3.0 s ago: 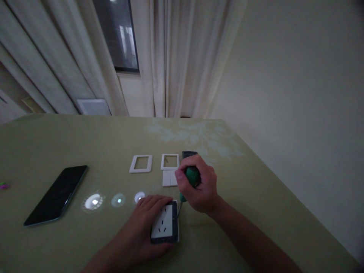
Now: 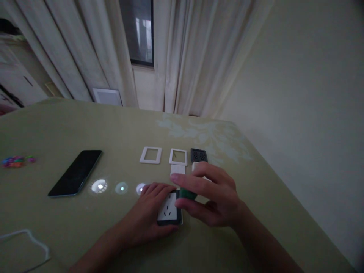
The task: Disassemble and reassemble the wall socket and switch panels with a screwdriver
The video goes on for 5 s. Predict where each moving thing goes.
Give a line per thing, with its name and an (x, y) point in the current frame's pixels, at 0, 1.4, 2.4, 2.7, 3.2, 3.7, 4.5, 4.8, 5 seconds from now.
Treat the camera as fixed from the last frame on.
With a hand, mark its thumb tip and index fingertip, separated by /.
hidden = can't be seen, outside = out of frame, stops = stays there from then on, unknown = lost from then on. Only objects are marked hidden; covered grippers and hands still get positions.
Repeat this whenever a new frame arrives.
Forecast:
green-handled screwdriver: (184, 194) (188, 188) (187, 191) (185, 191) (185, 193) (185, 193) (188, 194) (188, 194) (189, 182)
right hand: (180, 201)/(170, 178) (182, 195)/(172, 166) (185, 197)/(172, 172) (186, 196)/(168, 167) (187, 196)/(167, 172) (183, 204)/(169, 180) (183, 206)/(177, 189) (187, 207)/(179, 185) (178, 191)/(184, 172)

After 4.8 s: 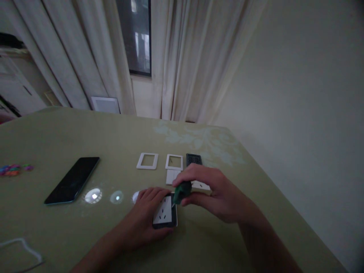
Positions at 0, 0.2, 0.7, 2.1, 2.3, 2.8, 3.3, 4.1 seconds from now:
green-handled screwdriver: (180, 193) (181, 184) (185, 189) (181, 190) (180, 189) (181, 191) (203, 190) (208, 190)
wall socket in white box: (164, 211) (165, 211) (165, 211) (165, 211) (165, 211) (165, 211) (132, 155) (132, 155)
white socket cover frame: (147, 161) (147, 161) (147, 161) (147, 161) (147, 161) (147, 161) (147, 161) (177, 220)
left hand: (167, 225)/(174, 194) (166, 225)/(173, 193) (168, 225)/(173, 195) (168, 225)/(173, 194) (167, 225)/(173, 197) (167, 226)/(173, 196) (156, 188)/(158, 172) (168, 227)/(164, 228)
right hand: (179, 206)/(172, 185) (172, 192)/(177, 175) (173, 196)/(173, 186) (180, 197)/(166, 181) (170, 196)/(170, 181) (175, 203)/(172, 186) (211, 176)/(215, 172) (224, 174)/(220, 178)

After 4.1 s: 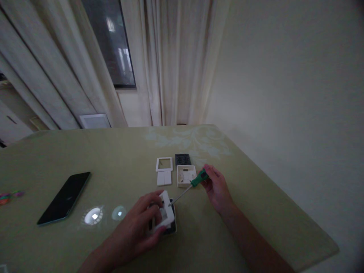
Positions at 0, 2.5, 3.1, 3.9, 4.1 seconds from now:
green-handled screwdriver: (193, 183) (206, 174) (209, 163) (204, 168) (204, 168)
white socket cover frame: (162, 212) (119, 160) stops
white switch back box: (187, 175) (187, 175) (180, 210) (163, 228) (163, 228)
left hand: (160, 224)/(157, 225) (157, 166)/(152, 149) (178, 222)/(187, 196) (174, 173)/(174, 160) (182, 170)/(179, 154)
right hand: (204, 165)/(204, 170) (217, 159)/(215, 170) (206, 163)/(208, 164) (200, 165)/(201, 167) (200, 165)/(201, 167)

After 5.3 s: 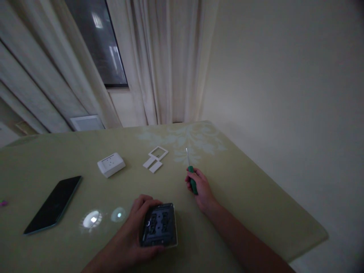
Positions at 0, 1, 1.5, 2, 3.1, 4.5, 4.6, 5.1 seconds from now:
green-handled screwdriver: (191, 172) (190, 173) (190, 172) (197, 167) (194, 169) (188, 181) (186, 191) (181, 196)
white switch back box: (174, 229) (175, 234) (167, 237) stops
dark switch module: (159, 225) (163, 229) (166, 220) stops
small metal screw: hidden hidden hidden hidden hidden (144, 208) (141, 224) hidden
left hand: (159, 244)/(160, 205) (163, 248)/(167, 210) (166, 204)/(165, 185) unknown
right hand: (186, 172)/(187, 171) (186, 174)/(186, 173) (186, 171)/(187, 172) (192, 167)/(193, 168) (189, 168)/(190, 169) (179, 190)/(187, 193) (178, 207)/(184, 202) (176, 221)/(177, 206)

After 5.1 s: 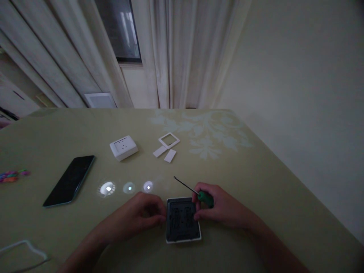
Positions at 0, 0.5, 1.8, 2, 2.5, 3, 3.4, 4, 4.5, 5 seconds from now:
green-handled screwdriver: (199, 194) (201, 194) (193, 211) (192, 212) (193, 212) (204, 190) stops
left hand: (164, 218)/(164, 221) (165, 209)/(170, 197) (165, 211)/(171, 201) (165, 210)/(171, 201) (164, 209)/(171, 202) (169, 205)/(170, 209) (170, 214)/(175, 218) (168, 214)/(175, 220) (168, 214)/(176, 222) (170, 216)/(174, 224)
right hand: (194, 221)/(194, 204) (197, 227)/(190, 198) (196, 256)/(184, 201) (194, 252)/(184, 202) (195, 252)/(186, 203) (193, 202)/(193, 186) (195, 197)/(195, 186) stops

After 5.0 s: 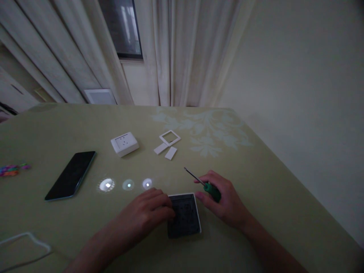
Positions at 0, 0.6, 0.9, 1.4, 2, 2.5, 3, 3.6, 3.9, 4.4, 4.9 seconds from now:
green-handled screwdriver: (206, 186) (206, 186) (206, 186) (204, 184) (214, 166) (216, 174) (194, 179) (188, 181) (188, 181) (188, 182) (185, 185)
white switch back box: (185, 234) (185, 234) (185, 234) (184, 233) (182, 227) (182, 227) (185, 228) stops
left hand: (170, 211)/(174, 219) (176, 217)/(171, 220) (175, 212)/(173, 204) (177, 243)/(183, 196) (178, 234)/(182, 191) (173, 235)/(178, 190) (175, 231)/(178, 194) (176, 232)/(181, 196) stops
right hand: (196, 193)/(196, 184) (196, 192)/(196, 185) (196, 191)/(196, 184) (200, 189)/(195, 179) (212, 170)/(227, 160) (197, 159)/(196, 152) (177, 172)/(184, 169) (177, 169)/(184, 171) (178, 170)/(185, 172) (177, 171)/(183, 174) (171, 177)/(176, 180)

